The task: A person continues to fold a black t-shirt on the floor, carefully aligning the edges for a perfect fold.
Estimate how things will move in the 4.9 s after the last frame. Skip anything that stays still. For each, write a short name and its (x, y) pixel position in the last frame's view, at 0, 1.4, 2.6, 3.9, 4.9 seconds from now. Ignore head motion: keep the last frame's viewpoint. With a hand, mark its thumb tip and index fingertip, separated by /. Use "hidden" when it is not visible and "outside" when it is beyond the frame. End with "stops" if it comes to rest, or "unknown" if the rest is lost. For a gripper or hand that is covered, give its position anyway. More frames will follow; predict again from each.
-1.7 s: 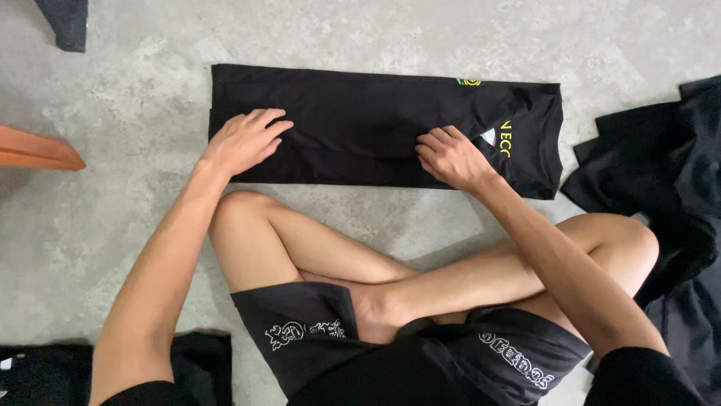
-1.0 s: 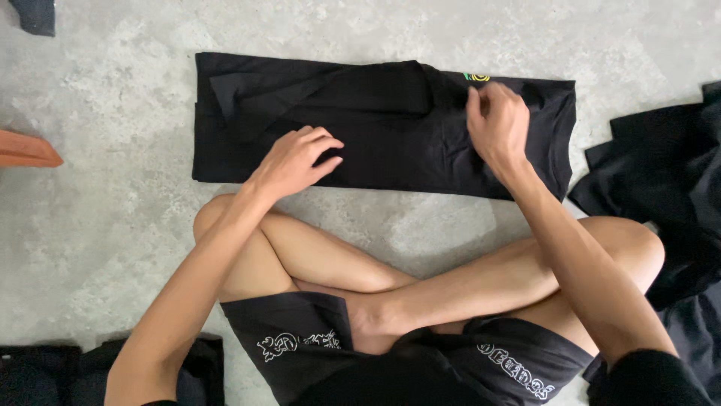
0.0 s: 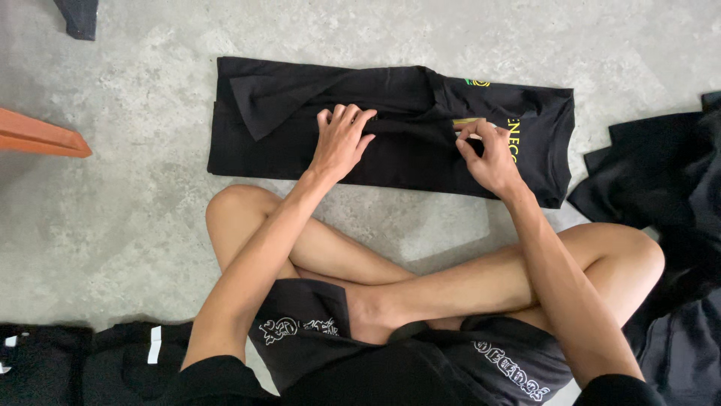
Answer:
black long-sleeve printed t-shirt: (391, 130) (394, 140) (401, 145) (390, 140) (397, 129)
left hand: (371, 137)/(373, 117) (288, 140)/(275, 127) (265, 121)/(256, 111) (277, 185)/(268, 160) (239, 115)/(225, 97)
right hand: (457, 142)/(463, 139) (441, 180)/(443, 169) (439, 156)/(429, 147) (446, 220)/(444, 197) (474, 133)/(477, 129)

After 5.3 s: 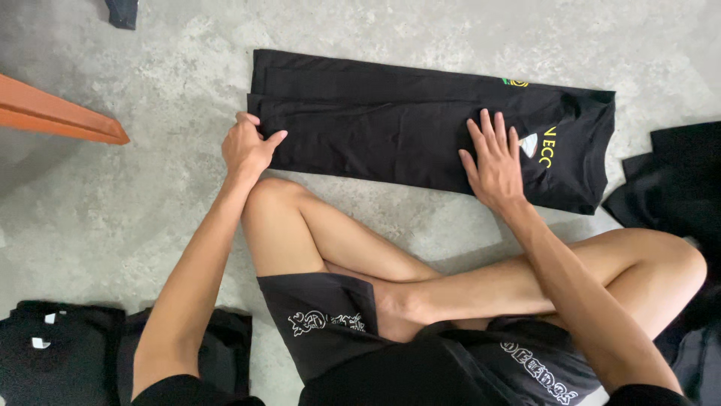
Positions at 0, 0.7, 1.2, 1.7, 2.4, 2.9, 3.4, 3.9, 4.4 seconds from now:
black long-sleeve printed t-shirt: (434, 130) (445, 134) (450, 134) (437, 134) (424, 132) (425, 132) (417, 133) (422, 127) (424, 130)
left hand: (283, 134)/(257, 124) (387, 117)/(375, 95) (560, 192)/(576, 149) (498, 177)/(515, 146) (493, 140)/(473, 111) (496, 189)/(507, 138) (483, 199)/(498, 125) (376, 115)/(377, 81) (286, 122)/(260, 125)
right hand: (464, 150)/(471, 124) (534, 133)/(517, 121) (563, 133)/(563, 121) (598, 143)/(595, 138) (479, 252)/(473, 241) (477, 205)/(502, 162) (480, 189)/(506, 141) (577, 139)/(590, 111) (459, 149)/(463, 122)

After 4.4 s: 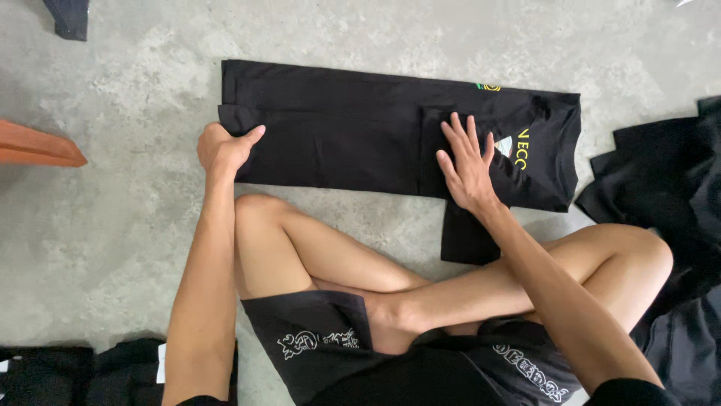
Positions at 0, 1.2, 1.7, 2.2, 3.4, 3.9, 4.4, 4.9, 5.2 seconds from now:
black long-sleeve printed t-shirt: (400, 135) (458, 144) (463, 142) (457, 143) (453, 142) (439, 138) (493, 131) (488, 141) (481, 140)
left hand: (258, 131)/(230, 136) (372, 138)/(378, 122) (379, 149)/(372, 118) (359, 132)/(343, 134) (373, 155)/(352, 100) (350, 126)/(323, 123) (546, 141)/(524, 119) (481, 152)/(474, 115) (482, 159)/(470, 111)
right hand: (436, 154)/(439, 128) (420, 139)/(430, 118) (446, 138)/(461, 118) (422, 114)/(450, 92) (397, 126)/(424, 92) (366, 135)/(401, 97) (542, 100)/(508, 106) (525, 124)/(507, 127) (517, 128)/(532, 115)

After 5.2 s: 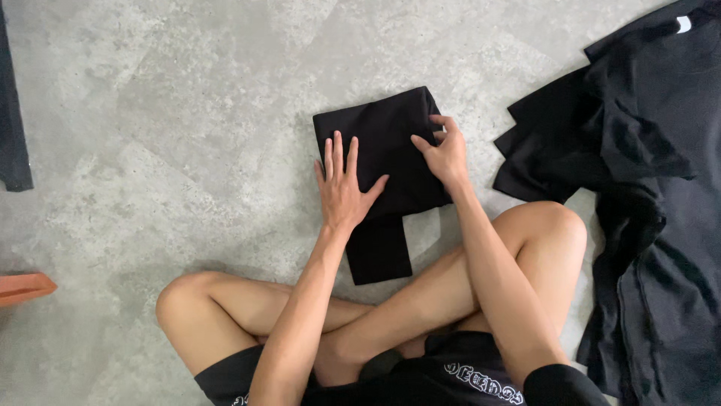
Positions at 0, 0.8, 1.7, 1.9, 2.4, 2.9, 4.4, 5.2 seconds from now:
black long-sleeve printed t-shirt: (383, 158) (384, 162) (359, 111) (332, 88) (352, 178) (349, 179) (355, 182) (349, 180)
left hand: (385, 177)/(356, 139) (383, 174)/(341, 122) (312, 134)/(302, 103) (262, 130)/(257, 115) (366, 226)/(364, 231) (295, 159)/(290, 170) (302, 148)/(307, 156) (348, 195)/(306, 149)
right hand: (410, 138)/(425, 119) (387, 151)/(413, 110) (386, 117)/(393, 71) (370, 95)/(386, 78) (406, 172)/(424, 172) (400, 138)/(405, 137) (409, 147)/(412, 147) (356, 187)/(379, 146)

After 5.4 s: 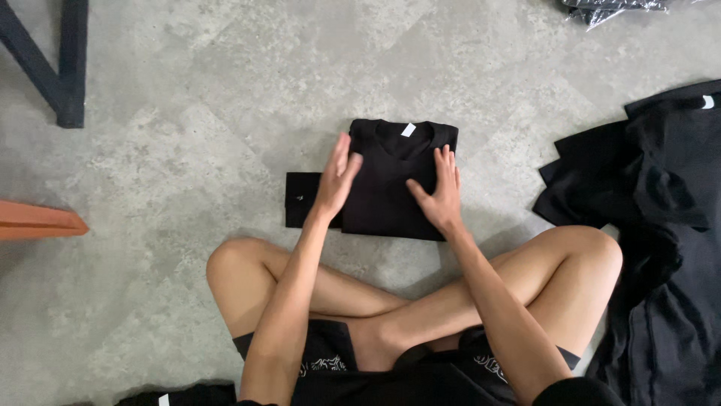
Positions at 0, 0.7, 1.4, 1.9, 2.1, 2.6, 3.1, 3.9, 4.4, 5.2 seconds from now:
left hand: (364, 169)/(342, 138) (342, 212)/(325, 178) (253, 180)/(235, 149) (156, 214)/(132, 194) (206, 272)/(207, 244) (298, 199)/(286, 199) (111, 146)/(99, 143) (360, 195)/(343, 181) (299, 189)/(305, 182) (405, 210)/(391, 162)
right hand: (413, 186)/(441, 152) (394, 209)/(386, 182) (392, 210)/(386, 182) (395, 213)/(389, 186) (395, 210)/(389, 184) (424, 193)/(427, 181) (423, 195)/(432, 183) (423, 188)/(448, 178) (429, 185)/(455, 170) (419, 187)/(434, 160)

